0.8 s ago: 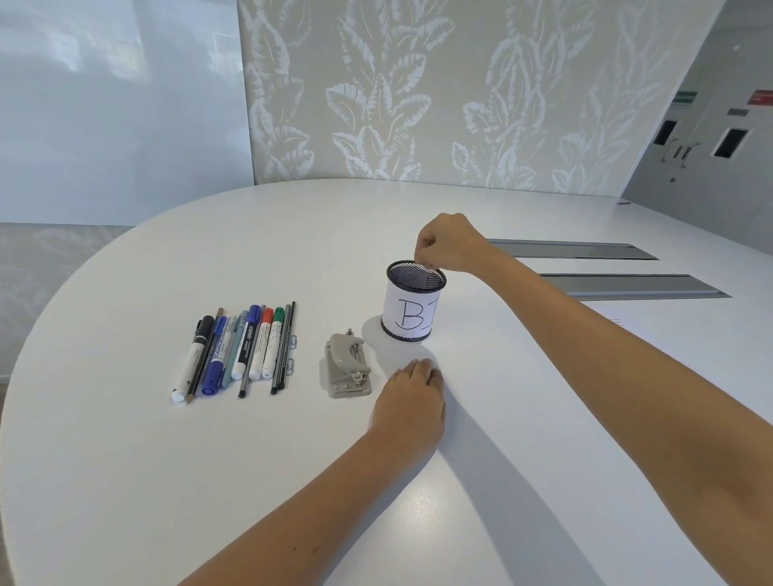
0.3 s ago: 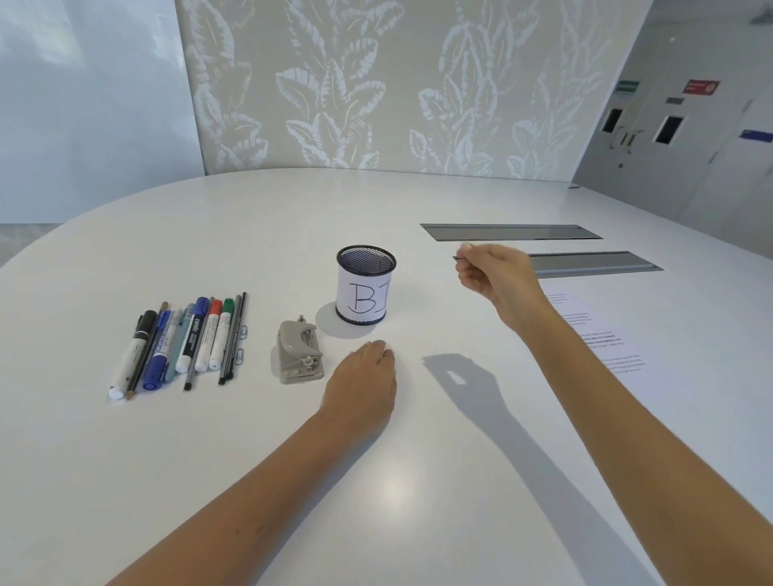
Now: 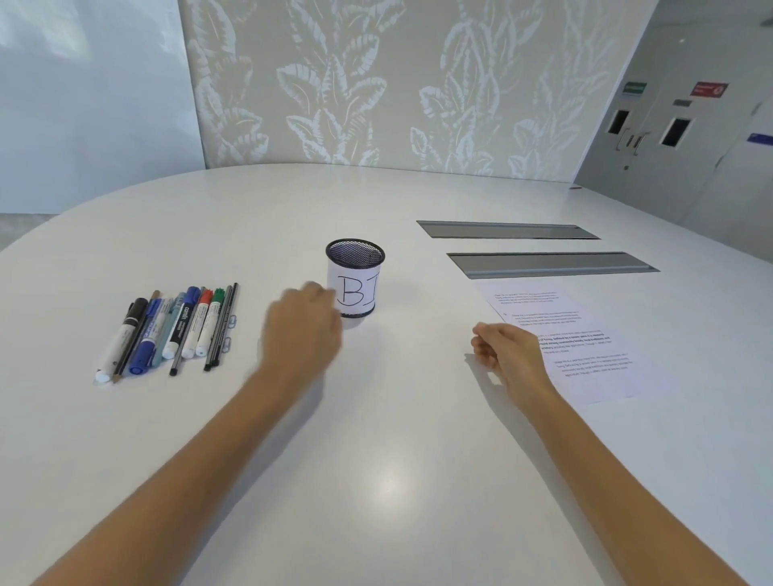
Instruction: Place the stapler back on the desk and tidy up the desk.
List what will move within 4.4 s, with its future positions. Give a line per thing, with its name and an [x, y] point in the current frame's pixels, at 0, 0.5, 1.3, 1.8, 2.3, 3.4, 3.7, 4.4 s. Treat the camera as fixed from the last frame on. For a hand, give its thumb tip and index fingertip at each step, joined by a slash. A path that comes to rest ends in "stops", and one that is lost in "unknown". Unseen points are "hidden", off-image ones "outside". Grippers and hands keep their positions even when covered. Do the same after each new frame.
grey metal stapler (hole-punch style): [286, 342] [287, 344] [314, 287] [285, 259] [265, 262] [284, 315] [279, 307] [286, 333]
left hand: [328, 313]/[325, 299] [288, 322]/[266, 333] [316, 289]/[339, 271] [269, 265]/[296, 264] [248, 257]/[246, 268] [291, 304]/[284, 302] [278, 296]/[271, 297] [291, 310]/[283, 319]
right hand: [477, 328]/[474, 336] [471, 339]/[467, 349] [468, 341]/[463, 347] stops

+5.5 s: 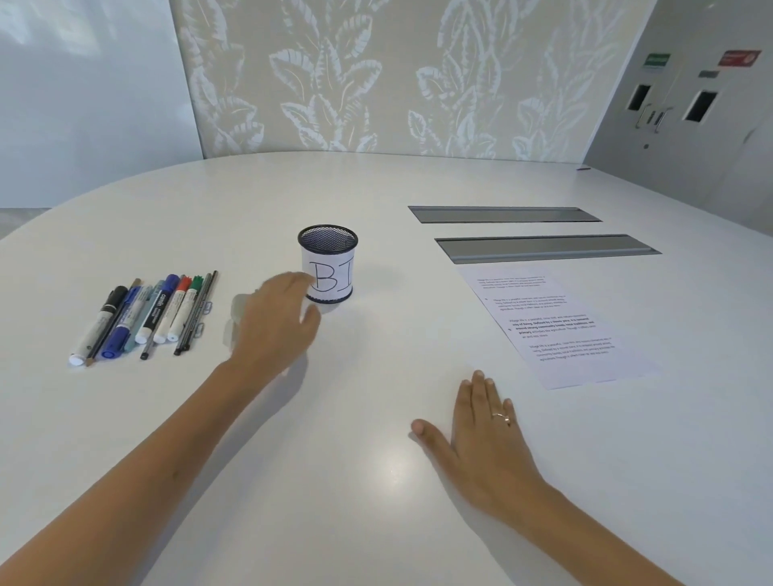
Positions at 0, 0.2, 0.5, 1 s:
left hand: [314, 310]/[314, 285] [356, 332]/[355, 317] [361, 334]/[360, 311] [353, 333]/[347, 308]
right hand: [418, 422]/[466, 374] [389, 392]/[433, 352] [381, 342]/[393, 314] [395, 328]/[388, 303]

